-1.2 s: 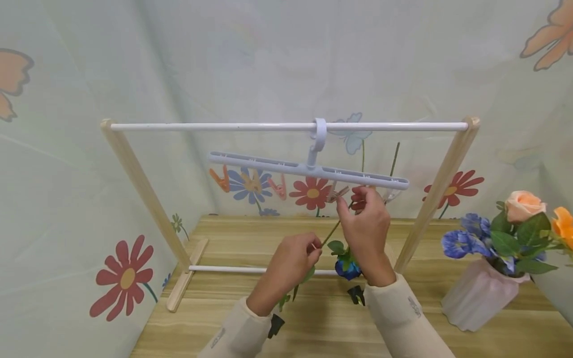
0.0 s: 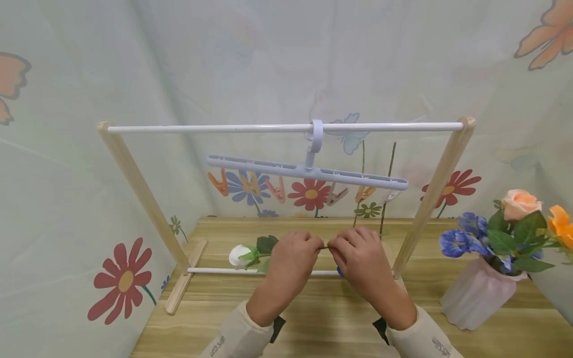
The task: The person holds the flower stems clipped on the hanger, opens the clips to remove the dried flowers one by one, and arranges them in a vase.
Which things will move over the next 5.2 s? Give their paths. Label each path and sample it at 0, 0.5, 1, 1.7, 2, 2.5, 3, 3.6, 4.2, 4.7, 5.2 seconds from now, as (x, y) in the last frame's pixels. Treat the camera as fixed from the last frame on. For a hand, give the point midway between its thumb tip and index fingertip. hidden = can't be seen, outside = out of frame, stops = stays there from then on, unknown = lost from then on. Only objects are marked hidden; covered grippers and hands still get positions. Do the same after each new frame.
white rose: (258, 255) (257, 239) (261, 241) (276, 225) (297, 211) (395, 170) (503, 155) (552, 156) outside (569, 224) (567, 226)
blue rose: (342, 268) (342, 268) (342, 268) (342, 268) (342, 268) (342, 268) (342, 268) (342, 268) (347, 249) stops
left hand: (314, 246) (318, 248) (320, 250) (330, 246) (333, 247) (334, 236) (340, 224) (346, 219) stops
right hand: (324, 244) (323, 249) (326, 252) (343, 243) (354, 241) (410, 231) (477, 225) (505, 218) (509, 239) (507, 239) (513, 243)

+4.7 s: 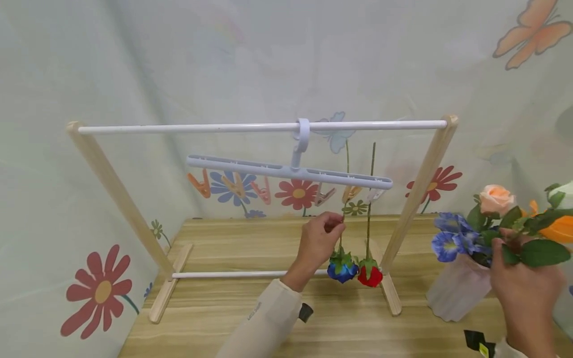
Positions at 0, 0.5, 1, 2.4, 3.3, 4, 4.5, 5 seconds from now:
white rose: (546, 219) (544, 220) (507, 218) stops
blue rose: (342, 259) (339, 260) (337, 261) (345, 274) (346, 278) (341, 278) (337, 281) (317, 290)
left hand: (338, 221) (337, 222) (337, 222) (344, 226) (345, 228) (344, 230) (341, 233) (329, 246)
right hand: (488, 234) (494, 237) (534, 221) (357, 199) (355, 190) stops

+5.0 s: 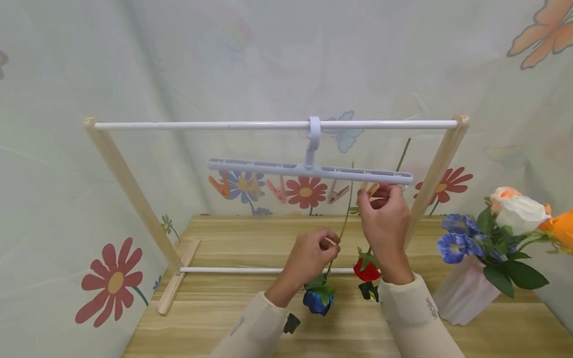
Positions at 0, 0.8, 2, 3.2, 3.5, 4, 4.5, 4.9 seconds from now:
blue rose: (321, 286) (308, 296) (278, 266) (273, 257) (274, 254) (319, 220) (434, 184) (543, 165)
left hand: (334, 245) (320, 262) (318, 252) (328, 258) (331, 254) (344, 262) (349, 244) (354, 238)
right hand: (362, 188) (362, 188) (376, 217) (336, 257) (341, 255) (373, 244) (442, 229) (502, 219)

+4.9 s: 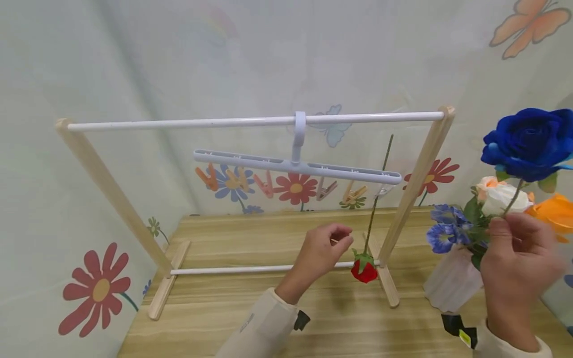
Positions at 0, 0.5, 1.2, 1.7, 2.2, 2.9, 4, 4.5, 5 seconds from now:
blue rose: (527, 155) (554, 159) (523, 183) (510, 179) (484, 204) (484, 236) stops
left hand: (345, 234) (352, 229) (363, 230) (365, 229) (366, 228) (368, 225) (369, 226) stops
right hand: (489, 209) (515, 208) (498, 215) (484, 228) (469, 243) (477, 242) (403, 238) (386, 196) (384, 188)

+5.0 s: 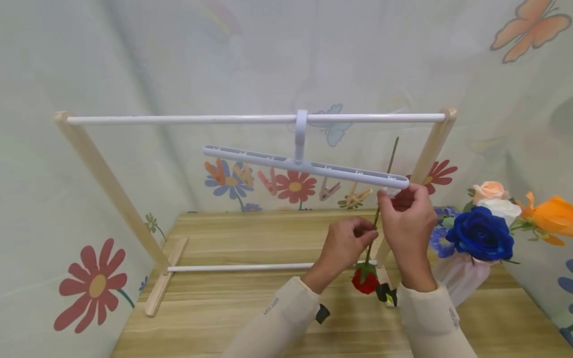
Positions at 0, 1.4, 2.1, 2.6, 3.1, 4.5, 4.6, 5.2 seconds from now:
red rose: (366, 268) (335, 279) (313, 245) (264, 260) (272, 250) (394, 187) (411, 185) (547, 166)
left hand: (369, 230) (350, 241) (311, 245) (308, 249) (317, 256) (360, 259) (364, 261) (395, 272)
right hand: (383, 189) (383, 185) (371, 207) (334, 238) (326, 255) (399, 233) (412, 232) (488, 219)

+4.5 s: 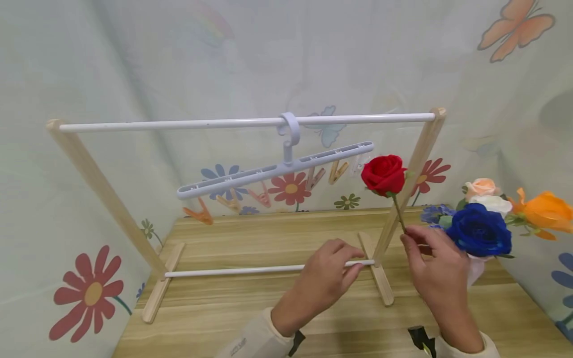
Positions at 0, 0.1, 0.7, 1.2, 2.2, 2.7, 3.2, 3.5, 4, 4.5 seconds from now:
red rose: (389, 186) (405, 184) (535, 163) (566, 159) (568, 176) (565, 169) (536, 205) (529, 223) (520, 234) hidden
left hand: (356, 258) (360, 260) (391, 271) (421, 269) (445, 262) (443, 260) stops
right hand: (394, 231) (407, 230) (480, 216) (501, 204) (503, 212) (500, 218) (486, 236) (476, 247) (486, 237) unknown

